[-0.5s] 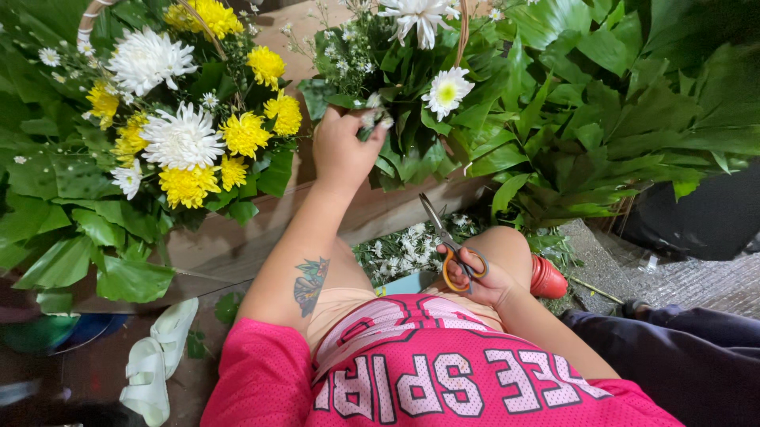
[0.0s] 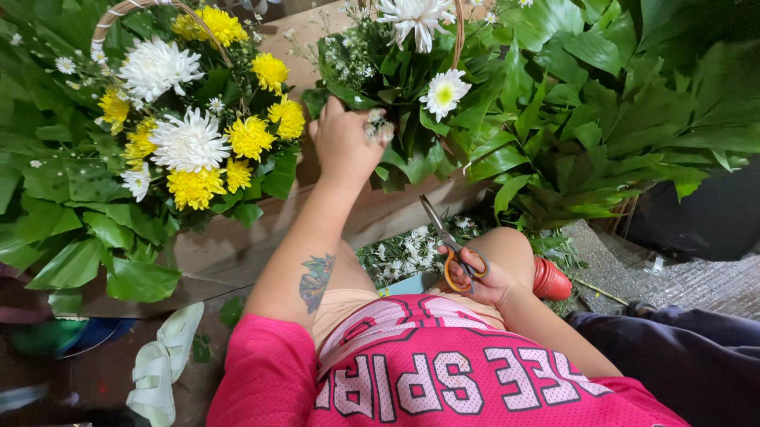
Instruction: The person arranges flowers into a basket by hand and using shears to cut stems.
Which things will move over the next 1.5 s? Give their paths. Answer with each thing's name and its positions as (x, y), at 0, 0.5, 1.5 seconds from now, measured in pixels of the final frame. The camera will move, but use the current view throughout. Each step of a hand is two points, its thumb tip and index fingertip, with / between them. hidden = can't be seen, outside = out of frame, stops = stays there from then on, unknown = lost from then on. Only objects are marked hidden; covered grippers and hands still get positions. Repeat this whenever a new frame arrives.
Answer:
small white flower sprig: (378, 125) (310, 180) (396, 123)
left hand: (387, 135)/(378, 127) (374, 147)/(367, 156) (399, 137)/(384, 72)

